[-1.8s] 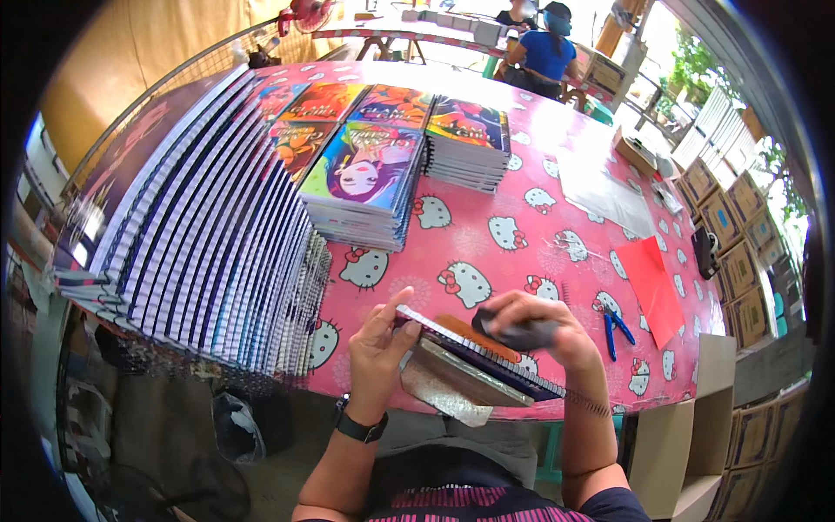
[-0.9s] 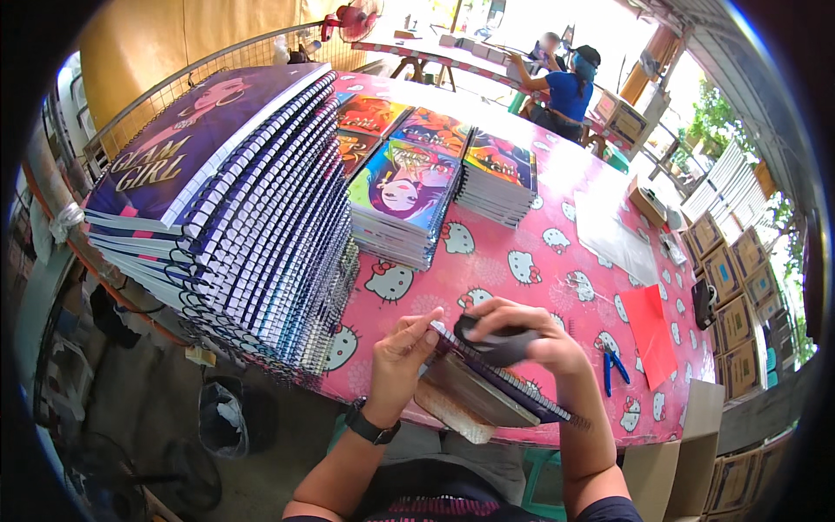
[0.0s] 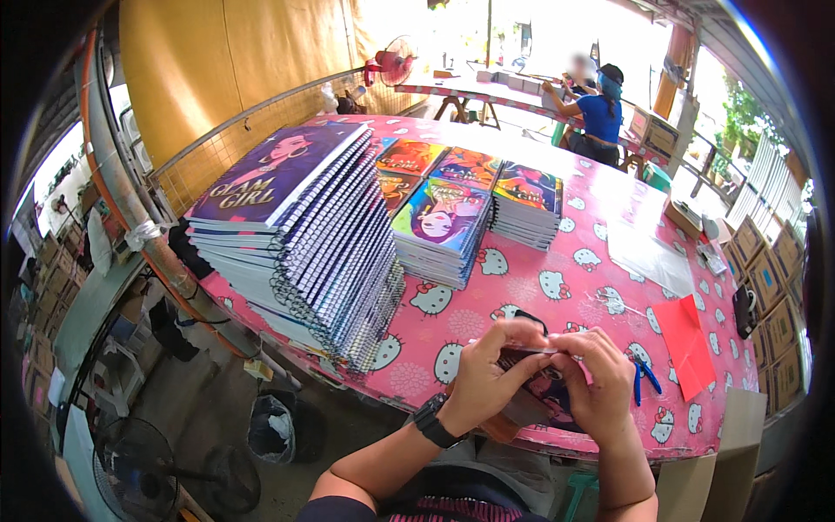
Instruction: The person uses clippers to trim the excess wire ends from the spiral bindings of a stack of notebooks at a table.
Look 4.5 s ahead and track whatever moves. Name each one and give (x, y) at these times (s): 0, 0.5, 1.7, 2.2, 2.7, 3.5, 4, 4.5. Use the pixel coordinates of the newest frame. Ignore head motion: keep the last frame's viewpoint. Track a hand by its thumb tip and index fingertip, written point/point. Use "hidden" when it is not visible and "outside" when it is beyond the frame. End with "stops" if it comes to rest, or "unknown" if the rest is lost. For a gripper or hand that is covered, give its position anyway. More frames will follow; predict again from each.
purple Glam Girl spiral notebook: (545, 384) (299, 128) (248, 175) stops
wooden notebook holder: (511, 415) (511, 415) (511, 415) (488, 388) (485, 389) (474, 393) (518, 384) (518, 384)
left hand: (540, 363)/(526, 322) (175, 176)/(169, 159) (254, 347)/(233, 354) (419, 362)/(410, 351) (419, 359)/(399, 345) (385, 366)/(372, 353) (410, 355)/(400, 345) (405, 356)/(398, 345)
right hand: (559, 356)/(560, 339) (441, 48)/(445, 33) (570, 317)/(585, 309) (675, 352)/(678, 348) (678, 330)/(687, 320) (666, 393)/(674, 380) (667, 381)/(674, 371) (666, 383)/(673, 372)

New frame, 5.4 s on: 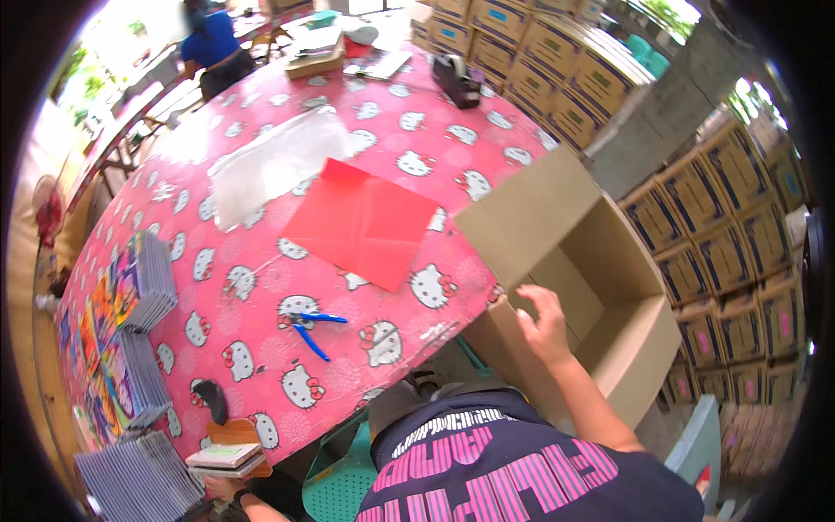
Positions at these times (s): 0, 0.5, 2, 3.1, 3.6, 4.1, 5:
red sheet: (361, 222) (361, 222) (366, 230) (685, 454) (703, 475) (693, 498) hidden
left hand: (209, 466)/(200, 468) (218, 466)/(209, 464) (227, 430)/(201, 421) (681, 448)/(683, 442) (701, 467)/(704, 462) (688, 474)/(693, 462) (461, 491)/(459, 492)
right hand: (517, 314)/(517, 293) (383, 350)/(375, 343) (410, 230)/(412, 218) (675, 483)/(683, 474) (700, 500)/(702, 499) (686, 494)/(696, 496) (501, 510)/(490, 502)

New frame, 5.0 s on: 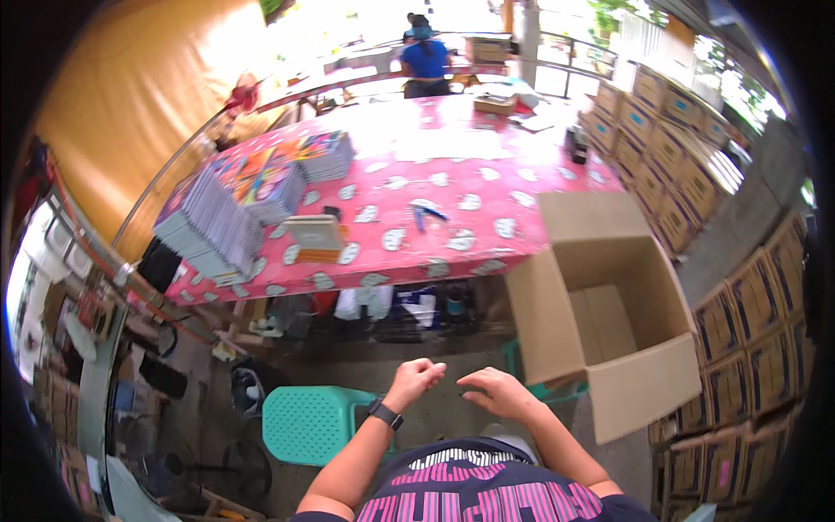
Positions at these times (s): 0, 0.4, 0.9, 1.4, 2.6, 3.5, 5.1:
black curved pad tool: (331, 213) (331, 213) (331, 213) (407, 155) (389, 139) stops
wooden notebook holder: (316, 238) (316, 238) (302, 245) (380, 170) (365, 139) stops
blue-handled clippers: (424, 214) (424, 214) (424, 214) (424, 214) (419, 219) (211, 214) (202, 217)
left hand: (447, 369)/(444, 378) (339, 336)/(342, 337) (299, 276)/(283, 270) (351, 216)/(336, 198) (291, 240)/(287, 233) (187, 230)/(177, 229) (188, 242)/(179, 242)
right hand: (470, 398)/(465, 384) (356, 281)/(348, 248) (332, 269)/(318, 248) (395, 191)/(400, 178) (430, 251)/(445, 221) (227, 227)/(222, 212) (217, 234)/(213, 218)

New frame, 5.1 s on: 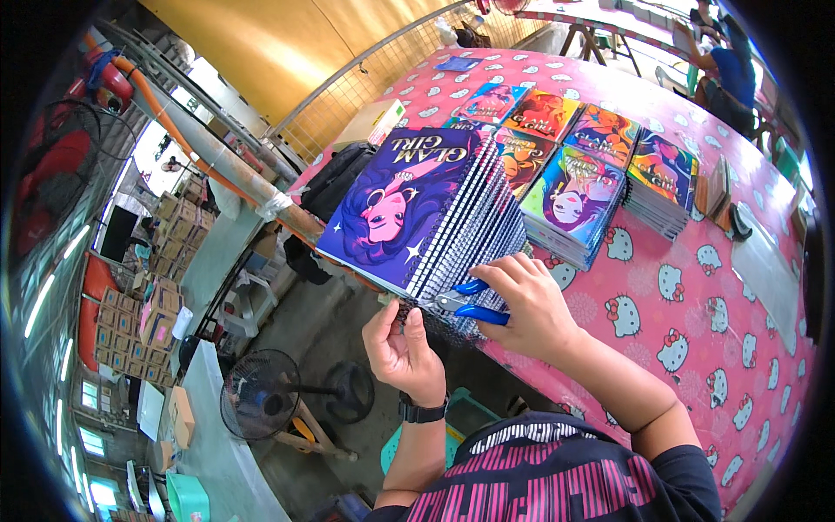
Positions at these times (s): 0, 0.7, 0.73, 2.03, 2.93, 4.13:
blue-handled clippers: (468, 301) (472, 308) (472, 308) (470, 312) (479, 319) (540, 314)
left hand: (412, 312)/(391, 302) (377, 318)/(402, 311) (383, 317)/(408, 312) (394, 305)/(415, 306) (391, 304)/(413, 303) (325, 350)/(331, 351)
right hand: (482, 313)/(488, 282) (486, 324)/(479, 283) (486, 324)/(480, 282) (491, 327)/(485, 294) (496, 338)/(493, 306) (533, 327)/(540, 307)

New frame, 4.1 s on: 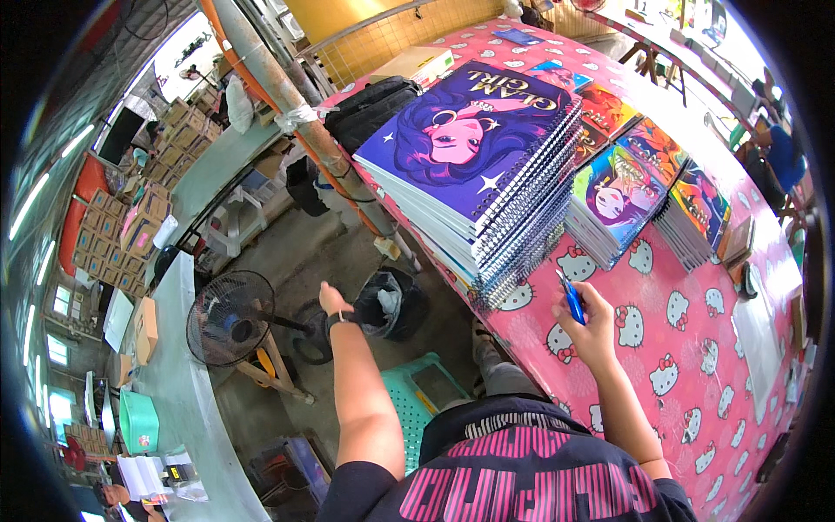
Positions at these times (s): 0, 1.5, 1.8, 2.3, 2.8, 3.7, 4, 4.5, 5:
blue-handled clippers: (571, 298) (511, 294) (512, 293) (513, 295) (512, 300) stops
left hand: (316, 280)/(321, 283) (482, 289)/(467, 291) (470, 285)/(463, 286) (477, 295)/(469, 284) (477, 294)/(469, 285) (466, 301)/(463, 289) (480, 302)/(469, 294) (475, 303)/(466, 294) (470, 300)/(464, 298)
right hand: (555, 310)/(566, 292) (520, 320)/(528, 283) (520, 312)/(532, 277) (522, 312)/(532, 285) (513, 319)/(530, 301) (517, 320)/(529, 294) (519, 328)/(532, 306) (515, 320)/(533, 300) (521, 318)/(531, 293)

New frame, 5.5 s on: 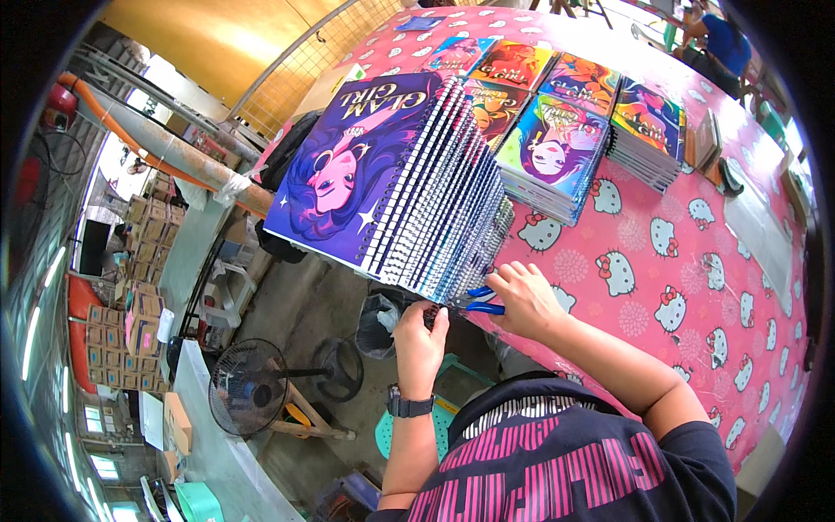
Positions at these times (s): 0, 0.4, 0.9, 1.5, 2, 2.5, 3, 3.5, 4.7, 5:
blue-handled clippers: (478, 301) (478, 302) (477, 303) (478, 304) (480, 303) (487, 303) (493, 298) (487, 303) (509, 302) (499, 303)
left hand: (444, 310)/(434, 308) (443, 309)/(433, 306) (444, 310)/(434, 308) (447, 310)/(436, 307) (451, 311)/(440, 307) (459, 310)/(445, 307) (459, 313)/(447, 312) (453, 316)/(448, 317) (337, 316)/(320, 312) (462, 326)/(449, 314)
right hand: (496, 316)/(495, 287) (496, 319)/(494, 290) (493, 316)/(493, 288) (497, 321)/(493, 292) (500, 320)/(499, 296) (504, 318)/(506, 294) (508, 315)/(504, 283) (503, 316)/(504, 293) (520, 314)/(519, 294) (513, 317)/(511, 292)

